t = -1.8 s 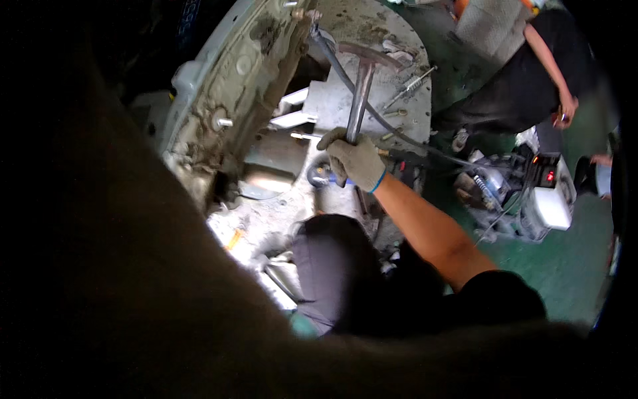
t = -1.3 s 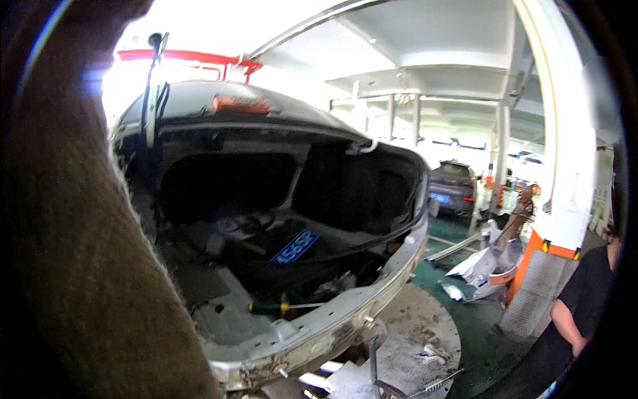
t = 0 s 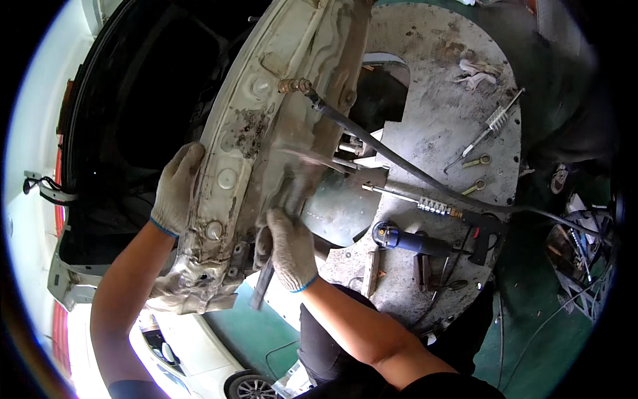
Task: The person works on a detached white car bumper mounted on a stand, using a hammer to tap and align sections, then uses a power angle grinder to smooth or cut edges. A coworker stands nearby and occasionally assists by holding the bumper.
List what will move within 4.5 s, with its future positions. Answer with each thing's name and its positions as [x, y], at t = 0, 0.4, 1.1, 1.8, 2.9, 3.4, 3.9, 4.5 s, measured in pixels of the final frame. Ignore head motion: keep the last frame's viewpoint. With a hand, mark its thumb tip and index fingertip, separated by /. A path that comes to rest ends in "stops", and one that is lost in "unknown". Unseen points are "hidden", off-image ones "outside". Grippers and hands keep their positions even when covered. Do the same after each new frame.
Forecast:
metal body hammer: [295, 195] [277, 199] [300, 206] [277, 201] [319, 207] [285, 214] [285, 213] [308, 178]
right hand: [272, 208]/[264, 226] [250, 215]/[248, 231] [252, 218]/[250, 239] [248, 222]/[253, 248] [265, 223]/[273, 246] [261, 232]/[262, 247] [269, 231]/[274, 230] [285, 195]/[288, 202]

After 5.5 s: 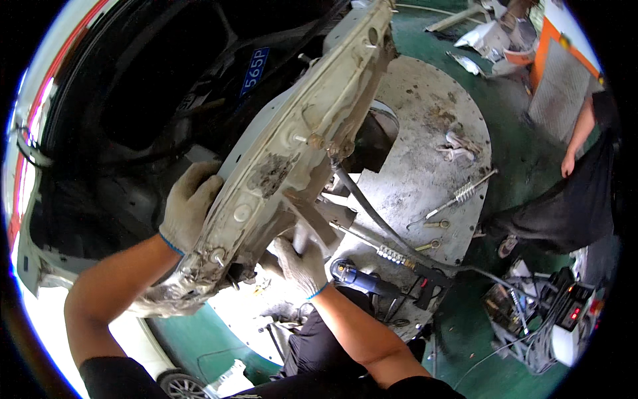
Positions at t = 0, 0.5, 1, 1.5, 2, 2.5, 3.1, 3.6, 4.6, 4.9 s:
metal body hammer: [303, 231] [295, 239] [424, 179] [364, 150] [357, 147] [376, 162] [345, 155] [365, 178] [401, 151] [405, 165]
left hand: [217, 180]/[224, 171] [224, 176]/[225, 166] [227, 176]/[225, 164] [273, 160]/[234, 138] [266, 169]/[232, 141] [267, 171]/[230, 142] [276, 169]/[234, 140] stops
right hand: [277, 240]/[279, 248] [275, 259]/[277, 265] [394, 191]/[375, 193] [359, 165]/[357, 165] [346, 158]/[341, 159] [348, 151]/[341, 150] [336, 159]/[334, 156] [336, 160]/[333, 156] [350, 153]/[345, 150] [350, 153]/[346, 155]

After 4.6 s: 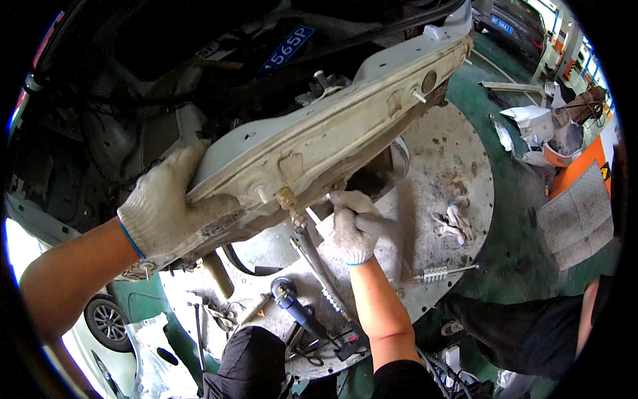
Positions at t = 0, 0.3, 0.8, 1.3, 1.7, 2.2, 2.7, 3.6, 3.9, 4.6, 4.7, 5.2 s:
metal body hammer: [387, 227] [383, 245] [374, 206] [366, 189] [393, 208] [395, 192] [383, 182] [363, 222] [369, 243] [347, 199] [360, 227] [377, 198]
left hand: [224, 205]/[200, 143] [223, 207]/[201, 145] [223, 206]/[198, 143] [226, 202]/[199, 141] [227, 201]/[197, 141] [218, 200]/[195, 142] [222, 202]/[194, 143] [225, 202]/[197, 141] [224, 203]/[198, 145] [227, 199]/[195, 142] [229, 198]/[199, 143] [231, 176]/[208, 143]
right hand: [330, 202]/[327, 196] [330, 202]/[325, 202] [332, 193]/[330, 188] [332, 193]/[330, 187] [345, 190]/[341, 187] [347, 184]/[342, 181] [342, 188]/[337, 185] [333, 198]/[325, 195] [334, 205]/[326, 201] [322, 205]/[316, 205] [323, 207]/[317, 205] [335, 205]/[329, 206]

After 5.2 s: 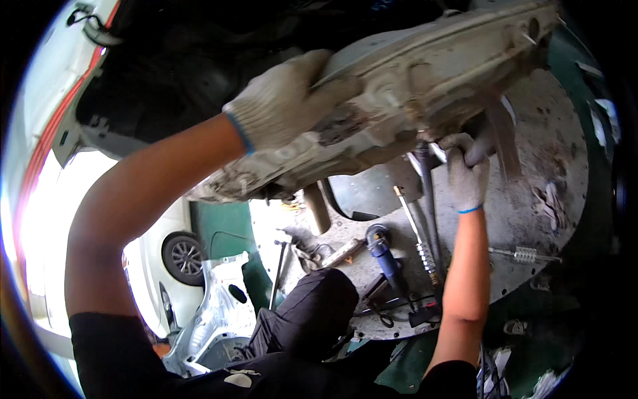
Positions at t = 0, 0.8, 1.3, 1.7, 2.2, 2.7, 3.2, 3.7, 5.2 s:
metal body hammer: [485, 145] [442, 287] [353, 242] [341, 202] [352, 278] [356, 247] [350, 227] [304, 233] [386, 203]
left hand: [348, 89]/[320, 65] [365, 265]/[371, 250] [320, 340]/[324, 336] [317, 345]/[322, 341] [316, 348]/[318, 342] [316, 354]/[321, 349] [315, 361]/[325, 356] [310, 367]/[321, 360] [303, 361]/[310, 353]
right hand: [445, 146]/[439, 147] [417, 278]/[416, 272] [328, 214]/[330, 204] [317, 208]/[317, 205] [319, 210]/[314, 206] [317, 218]/[314, 217] [323, 217]/[319, 217] [291, 221]/[289, 217] [333, 198]/[328, 194]

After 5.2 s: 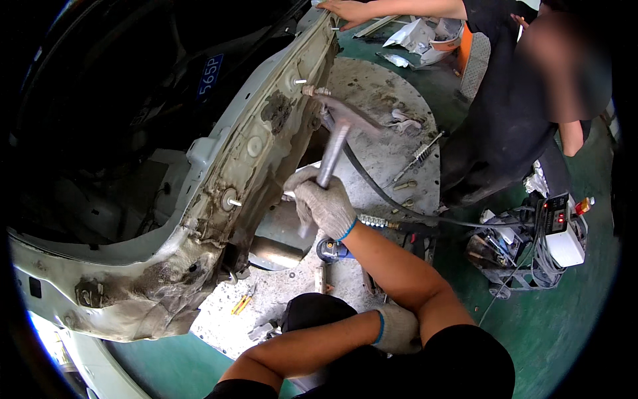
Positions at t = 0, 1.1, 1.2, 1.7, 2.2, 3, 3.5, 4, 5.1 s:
metal body hammer: [334, 155] [332, 169] [324, 177] hidden hidden hidden hidden hidden hidden
left hand: [417, 345]/[409, 341] [427, 361]/[428, 349] [423, 367]/[424, 355] [431, 360]/[432, 348] [427, 356]/[426, 340] [425, 353]/[421, 336] [425, 347]/[417, 332] [423, 340]/[415, 325] [427, 348]/[418, 332]
right hand: [296, 192]/[289, 194] [310, 212]/[303, 216] [310, 219]/[315, 227] [370, 276]/[367, 277] [371, 250]/[368, 247] [388, 263]/[389, 258] [374, 312]/[377, 309] [376, 307]/[379, 301] [371, 271]/[380, 269]

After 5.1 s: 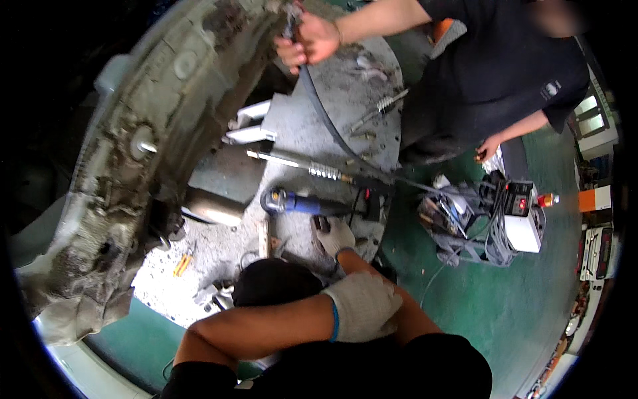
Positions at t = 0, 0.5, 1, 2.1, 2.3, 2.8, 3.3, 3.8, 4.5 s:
blue angle grinder: [302, 204] [304, 204] [300, 204] [325, 196] [343, 199] [334, 219] [335, 200] [256, 165] [253, 133]
left hand: [391, 326]/[380, 306] [388, 327]/[380, 306] [387, 328]/[376, 307] [393, 220]/[374, 209] [381, 212]/[361, 224] [356, 208]/[344, 214] [362, 197]/[343, 204] [317, 194]/[267, 187] [310, 184]/[259, 167]
right hand: [319, 226]/[329, 224] [330, 198]/[340, 186] [319, 208]/[329, 198] [339, 219]/[345, 202] [358, 220]/[355, 224] [386, 278]/[357, 235] [405, 253]/[370, 210] [260, 191]/[246, 177] [249, 164]/[252, 148]

